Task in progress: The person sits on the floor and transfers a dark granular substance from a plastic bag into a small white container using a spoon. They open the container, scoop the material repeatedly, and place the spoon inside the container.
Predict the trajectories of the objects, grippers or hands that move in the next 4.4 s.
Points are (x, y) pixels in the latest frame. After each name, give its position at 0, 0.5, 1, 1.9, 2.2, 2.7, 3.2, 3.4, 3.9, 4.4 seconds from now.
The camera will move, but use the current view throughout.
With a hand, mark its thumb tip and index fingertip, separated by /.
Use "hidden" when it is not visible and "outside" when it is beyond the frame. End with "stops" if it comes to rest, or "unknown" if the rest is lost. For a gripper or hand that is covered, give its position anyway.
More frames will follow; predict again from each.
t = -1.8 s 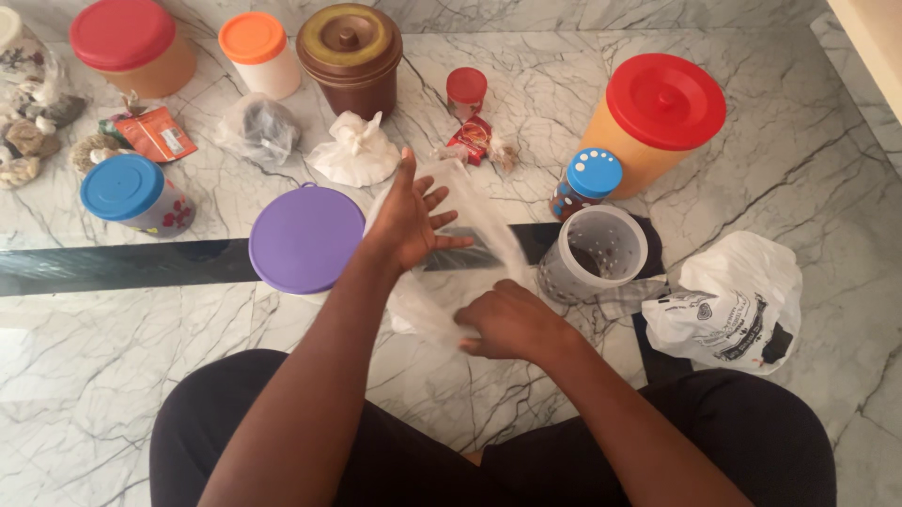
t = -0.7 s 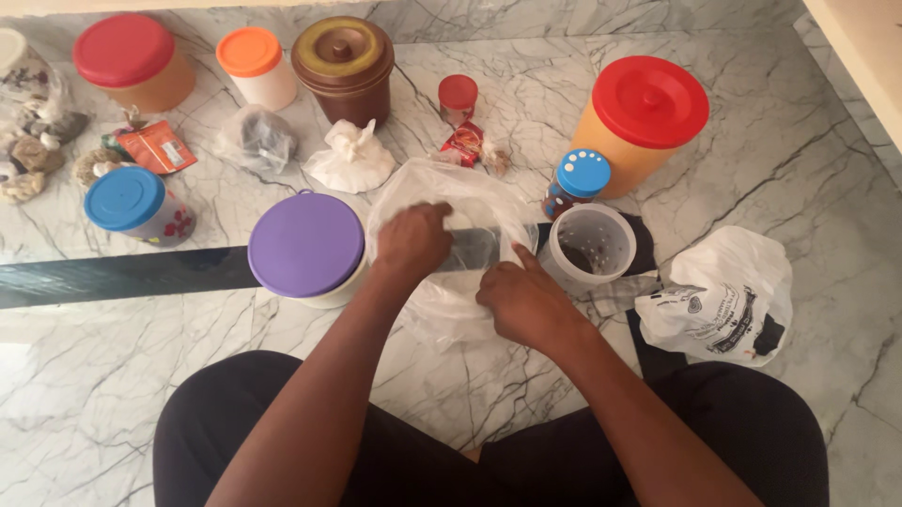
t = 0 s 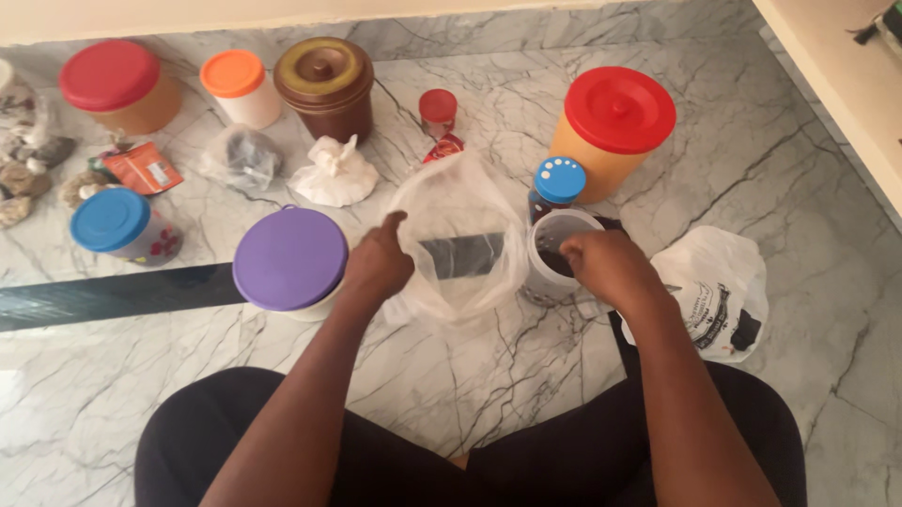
clear plastic bag: (454, 239) (442, 216) (441, 216) (436, 224) (436, 225) (436, 229) (436, 232) (437, 234) (436, 238) (429, 234)
metal spoon: hidden hidden hidden (543, 262) (544, 263) (561, 249) (581, 240) (578, 226) (474, 233) (552, 220)
left hand: (396, 258)/(399, 212) (397, 240)/(398, 189) (407, 240)/(399, 193) (392, 239)/(398, 199) (393, 240)/(397, 200) (394, 238)/(391, 195) (391, 236)/(387, 196) (391, 240)/(391, 200) stops
right hand: (568, 253)/(565, 247) (535, 260)/(534, 236) (529, 282)/(523, 277) (555, 240)/(561, 246) (559, 252)/(557, 253) (601, 226)/(597, 233) (633, 219)/(629, 226) (632, 207)/(625, 213) (503, 224)/(500, 215) (601, 180)/(592, 183)

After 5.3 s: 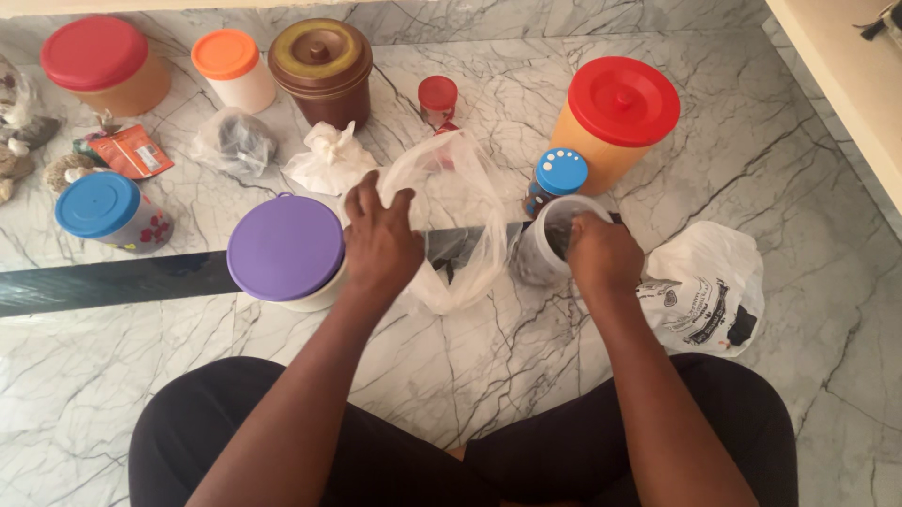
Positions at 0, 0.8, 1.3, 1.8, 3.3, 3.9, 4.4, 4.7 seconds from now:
clear plastic bag: (444, 223) (422, 221) (422, 221) (422, 221) (429, 225) (435, 214) stops
translucent dotted container: (557, 242) (554, 259) (539, 245) (535, 241) (527, 245) stops
metal spoon: hidden hidden (547, 260) (558, 245) (475, 228) (556, 238) (533, 248) (535, 250)
left hand: (410, 240)/(411, 194) (517, 295)/(530, 245) (511, 286)/(521, 253) (488, 276)/(511, 233) (403, 244)/(404, 221) (397, 226)/(410, 180) (393, 233)/(408, 180) (390, 232)/(413, 176)
right hand: (574, 225)/(578, 227) (560, 266)/(560, 270) (573, 266)/(562, 261) (607, 249)/(596, 247) (529, 225)/(520, 219) (587, 230)/(581, 223) (553, 252)/(552, 243) (478, 254)/(474, 241)

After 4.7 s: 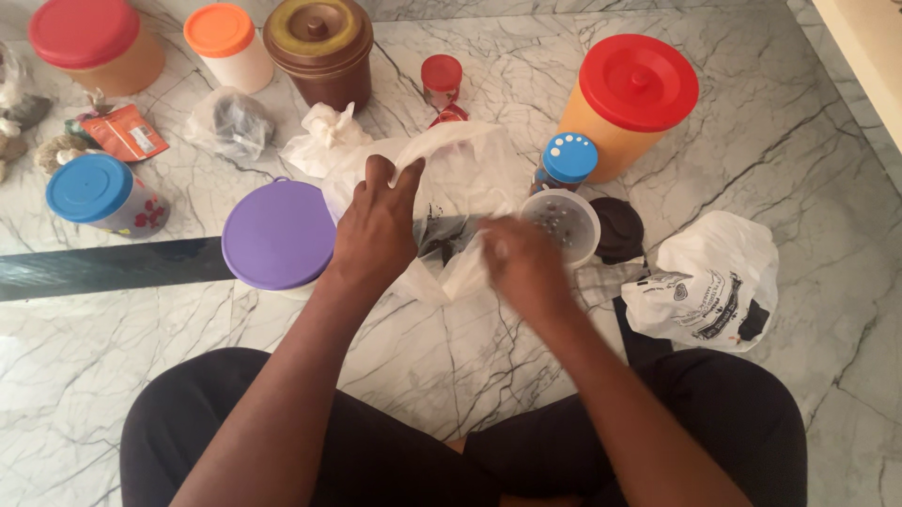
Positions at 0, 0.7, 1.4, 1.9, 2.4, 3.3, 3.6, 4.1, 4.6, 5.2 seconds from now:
clear plastic bag: (444, 207) (434, 285) (441, 274) (440, 275) (449, 255) (451, 216) (456, 219) (439, 213) (444, 215) (446, 218)
left hand: (395, 220)/(419, 161) (433, 265)/(442, 210) (425, 276)/(460, 230) (427, 276)/(470, 246) (430, 237)/(466, 218) (433, 219)/(473, 167) (428, 224)/(465, 166) (390, 199)/(396, 133) (405, 202)/(410, 143) (401, 206)/(422, 155)
right hand: (486, 243)/(482, 229) (437, 281)/(424, 267) (430, 296)/(424, 250) (433, 283)/(433, 253) (439, 275)/(437, 268) (437, 297)/(443, 259) (422, 313)/(429, 279) (557, 219)/(551, 210) (562, 232)/(560, 232) (568, 234)/(567, 231)

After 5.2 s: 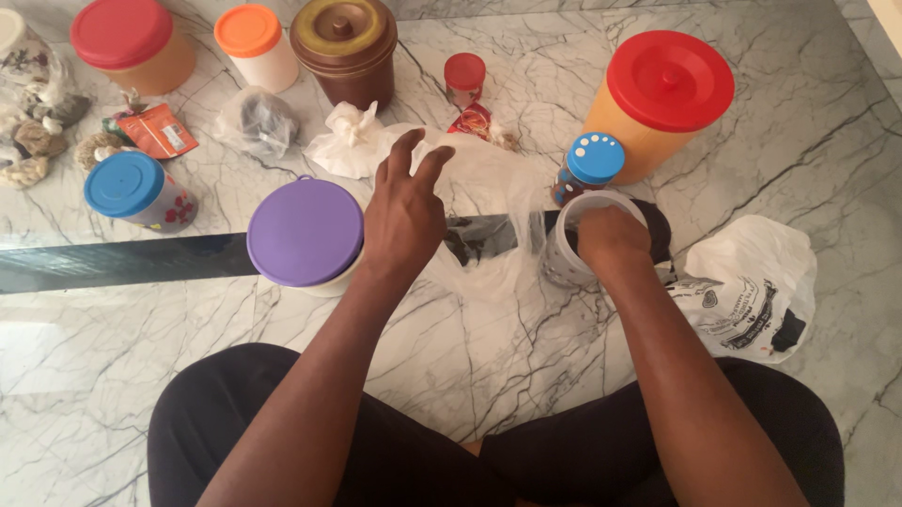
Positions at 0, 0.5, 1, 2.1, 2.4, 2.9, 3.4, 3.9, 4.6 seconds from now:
translucent dotted container: (588, 239) (588, 239) (591, 236) (599, 264) (597, 257) (600, 256) (601, 246) (599, 240) (586, 228)
metal spoon: hidden hidden hidden (592, 265) (602, 262) (594, 269) (604, 254) (612, 242) (633, 232)
left hand: (424, 202)/(447, 151) (436, 197)/(451, 150) (542, 279)/(571, 247) (581, 307)/(575, 299) (574, 303)/(571, 297) (570, 305)/(571, 296) (554, 293)/(577, 281) (550, 292)/(580, 272) (549, 272)/(565, 252)
right hand: (593, 234)/(592, 230) (595, 225)/(596, 227) (576, 246)/(582, 237) (611, 256)/(607, 256) (616, 263)/(613, 262) (603, 278)/(594, 256) (616, 257)/(607, 238) (650, 250)/(634, 236) (685, 248)/(668, 227)

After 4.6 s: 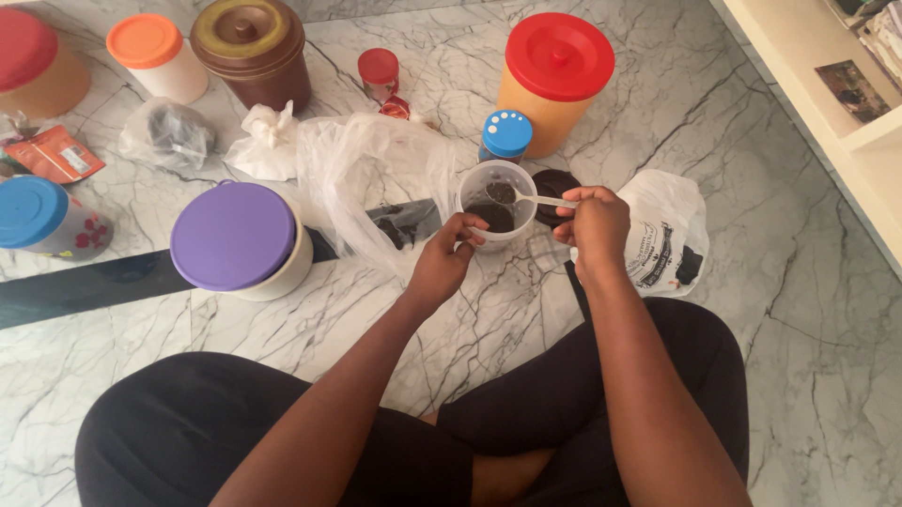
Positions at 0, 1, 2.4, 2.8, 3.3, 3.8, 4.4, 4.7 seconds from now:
translucent dotted container: (496, 203) (488, 197) (486, 198) (492, 204) (505, 215) (510, 220) (515, 212) (515, 205)
metal spoon: (533, 199) (450, 206) (504, 206) (499, 224) (513, 231) (512, 231) (521, 214) (526, 210)
left hand: (470, 248)/(482, 228) (375, 180)/(378, 157) (453, 234)/(456, 194) (476, 242)/(469, 224) (494, 266)/(491, 251) (495, 268)/(497, 253) (483, 258)/(498, 228) (477, 260)/(501, 217)
right hand: (584, 212)/(568, 195) (495, 212)/(481, 206) (534, 194)/(536, 184) (518, 212)/(518, 214) (526, 230)/(523, 228) (528, 225)/(522, 221) (549, 209)/(539, 208) (564, 210)/(552, 205)

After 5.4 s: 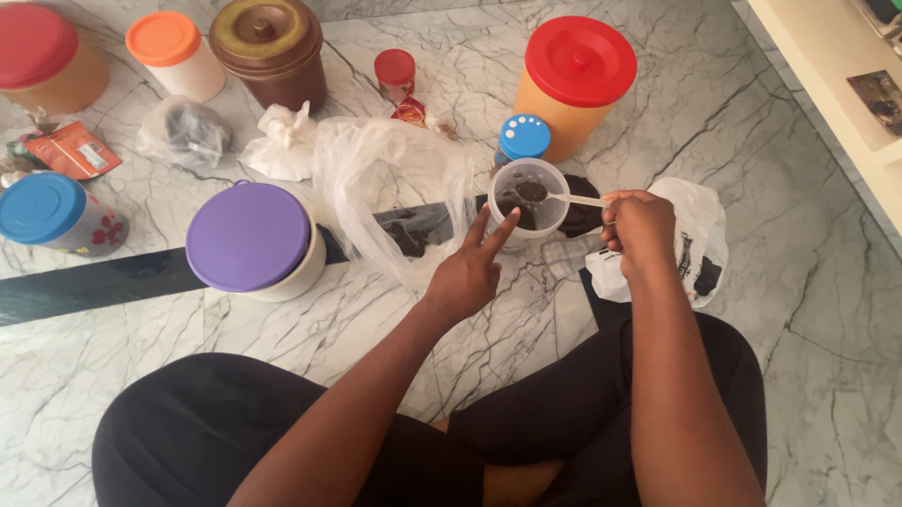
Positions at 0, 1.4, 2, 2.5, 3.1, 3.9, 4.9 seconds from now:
metal spoon: (564, 197) (447, 230) (455, 213) (461, 226) (456, 241) (431, 219) (396, 180)
left hand: (493, 271)/(514, 208) (397, 181)/(408, 158) (416, 199)/(419, 194) (471, 219)/(487, 240) (468, 241)/(477, 264) (450, 221)/(465, 241) (404, 183)/(417, 210)
right hand: (614, 209)/(606, 199) (483, 235)/(472, 229) (493, 223)/(487, 210) (516, 229)/(505, 225) (498, 268)/(499, 228) (493, 279)/(480, 239) (450, 220)/(439, 221)

